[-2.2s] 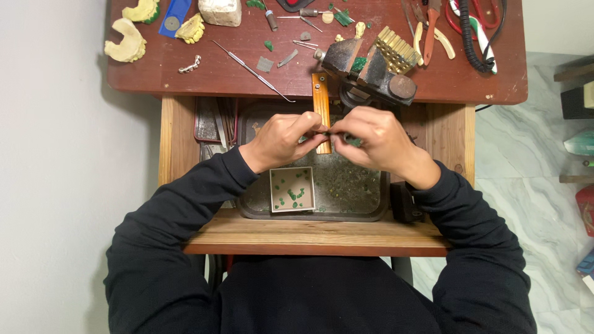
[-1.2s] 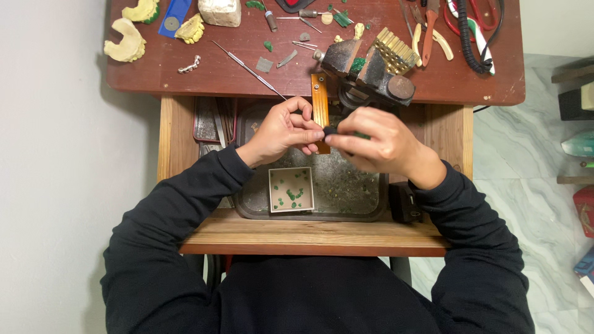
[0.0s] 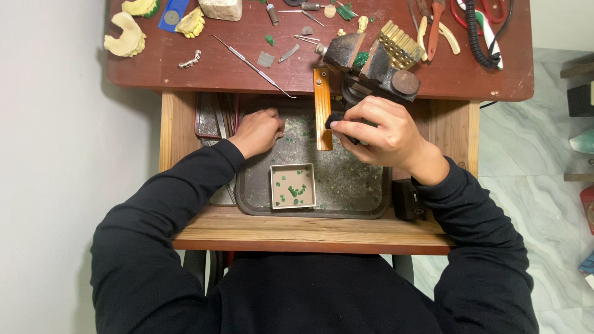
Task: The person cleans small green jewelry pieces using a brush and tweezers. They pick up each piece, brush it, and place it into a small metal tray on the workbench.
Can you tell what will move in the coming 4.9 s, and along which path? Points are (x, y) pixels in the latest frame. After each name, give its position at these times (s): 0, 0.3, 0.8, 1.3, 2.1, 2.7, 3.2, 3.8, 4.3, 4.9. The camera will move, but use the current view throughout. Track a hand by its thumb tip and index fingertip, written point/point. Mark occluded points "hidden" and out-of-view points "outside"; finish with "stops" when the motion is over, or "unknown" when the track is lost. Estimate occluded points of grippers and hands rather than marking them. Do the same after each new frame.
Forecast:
small black-bristled brush: (335, 120) (336, 120) (335, 121) (337, 121) (339, 125) (342, 126) (340, 108) (333, 131) (336, 121) (332, 133)
left hand: (281, 136)/(277, 135) (280, 132)/(278, 132) (290, 120)/(287, 117) (324, 122)/(323, 118) (328, 127)/(329, 117) (331, 131)/(334, 124) (327, 122)/(330, 113) (326, 123)/(327, 114) stops
right hand: (339, 127)/(334, 127) (339, 128)/(334, 127) (338, 128)/(334, 130) (341, 128)/(339, 127) (342, 132)/(336, 130) (347, 129)/(342, 128) (348, 125)/(339, 120) (344, 143)/(333, 145) (341, 130)/(334, 128) (336, 146)/(332, 144)

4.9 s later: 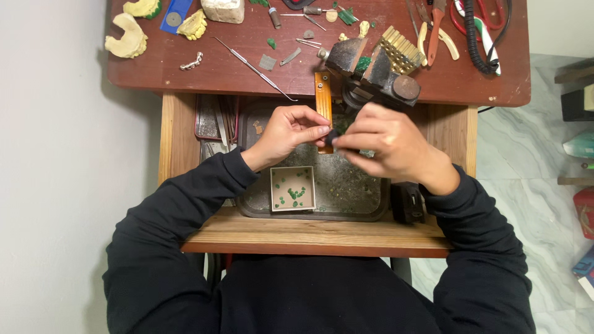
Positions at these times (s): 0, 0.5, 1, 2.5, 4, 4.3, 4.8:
small black-bristled brush: (334, 136) (336, 134) (342, 133) (345, 139) (357, 135) (339, 136) (359, 140)
left hand: (326, 130)/(328, 120) (327, 129)/(328, 119) (328, 132)/(326, 120) (324, 141)/(335, 109) (326, 135)/(328, 98) (327, 136)/(329, 109) (304, 193)/(312, 194)
right hand: (338, 150)/(334, 147) (339, 150)/(333, 148) (347, 143)/(344, 142) (342, 138)/(337, 135) (356, 134)/(355, 129) (343, 151)/(339, 149) (358, 142)/(359, 140)

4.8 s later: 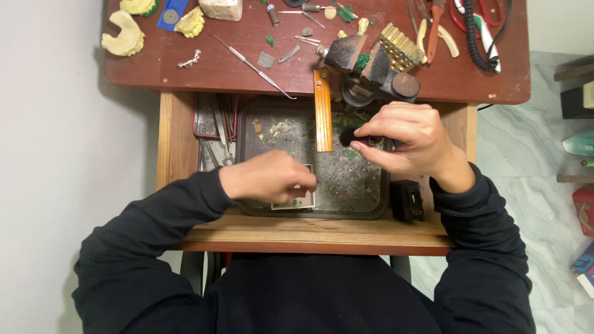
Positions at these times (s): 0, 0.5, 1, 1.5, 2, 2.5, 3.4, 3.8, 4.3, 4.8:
small black-bristled brush: (357, 138) (356, 139) (353, 140) (353, 140) (341, 138) (345, 136) (345, 125) (336, 132) (331, 135) (337, 130)
left hand: (303, 191)/(311, 193) (274, 121)/(272, 122) (274, 125)/(273, 125) (281, 128)/(277, 128) (322, 140)/(327, 126) (322, 139)/(334, 120) (329, 140)/(333, 126) (325, 137)/(325, 120) stops
right hand: (357, 141)/(357, 139) (352, 140)/(353, 137) (351, 140)/(350, 139) (349, 140)/(349, 138) (338, 138)/(335, 133) (341, 136)/(340, 132) (346, 132)/(346, 131) (343, 142)/(339, 142) (339, 144)/(333, 142) (344, 135)/(336, 131)

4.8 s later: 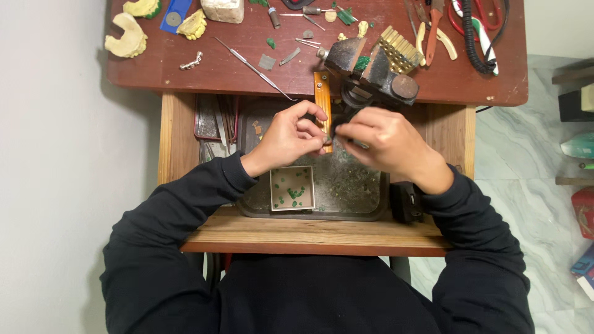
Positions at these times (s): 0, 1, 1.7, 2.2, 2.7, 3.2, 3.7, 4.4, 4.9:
small black-bristled brush: (338, 131) (338, 126) (333, 134) (336, 128) (335, 145) (337, 144) (342, 116) (336, 125) (347, 116)
small green jewelry piece: (327, 140) (328, 129) (327, 129) (327, 131) (328, 132) (330, 131) (330, 135) (327, 130) (329, 128)
left hand: (324, 141)/(327, 119) (326, 130)/(323, 110) (325, 133)/(317, 112) (326, 134)/(315, 112) (326, 133)/(315, 112) (327, 132)/(317, 112) (327, 136)/(323, 113) (325, 128)/(320, 123) (324, 127)/(319, 119)
right hand: (344, 136)/(337, 132) (342, 141)/(336, 139) (339, 145)/(333, 144) (341, 142)/(336, 141) (337, 153)/(337, 151) (339, 150)/(336, 148) (348, 128)/(345, 126) (334, 139)/(333, 139) (353, 131)/(349, 128)

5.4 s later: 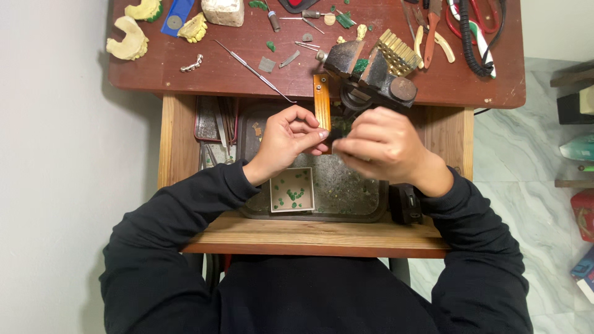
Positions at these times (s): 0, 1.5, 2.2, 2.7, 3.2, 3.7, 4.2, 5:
small black-bristled brush: (336, 137) (382, 123) (390, 159) hidden hidden hidden hidden hidden
left hand: (325, 135)/(318, 124) (298, 138)/(296, 135) (289, 156)/(295, 151) (283, 153)/(288, 149) (283, 152)/(285, 149) (208, 119)/(207, 122) (214, 147)/(233, 138) (219, 122)/(220, 124)
right hand: (339, 149)/(335, 149) (372, 122)/(371, 120) (391, 167)/(383, 163) (383, 143)/(385, 139) (371, 131)/(373, 127) (374, 127)/(377, 126) stops

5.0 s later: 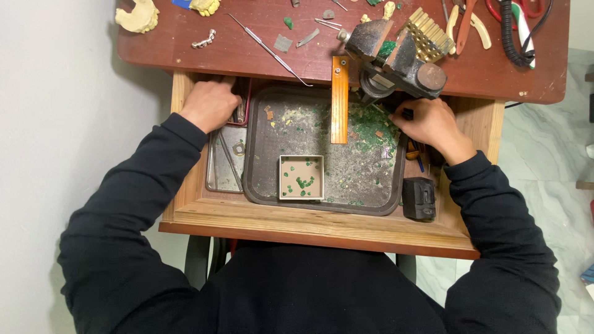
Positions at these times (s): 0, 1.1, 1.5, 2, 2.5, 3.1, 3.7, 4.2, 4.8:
black tweezers: hidden hidden (291, 130) (290, 105) (289, 116) (289, 117) (289, 116) (288, 114) (279, 102)
small green jewelry piece: hidden hidden hidden (300, 128) (300, 128) (300, 128) (300, 128) (300, 128) (324, 132)
left hand: (230, 103)/(231, 105) (231, 87)/(235, 79) (286, 126)/(282, 108) (299, 114)/(299, 103) (292, 123)/(295, 116) (292, 125)/(295, 118) (292, 125)/(294, 117) (292, 122)/(295, 115) (295, 112)/(288, 99)
right hand: (396, 116)/(394, 115) (395, 118)/(394, 114) (395, 116)/(395, 114) (398, 114)/(396, 112) (397, 116)/(396, 112) (396, 117)/(396, 114) (395, 118)/(396, 115) (395, 117)/(395, 116) (389, 149)/(379, 141)

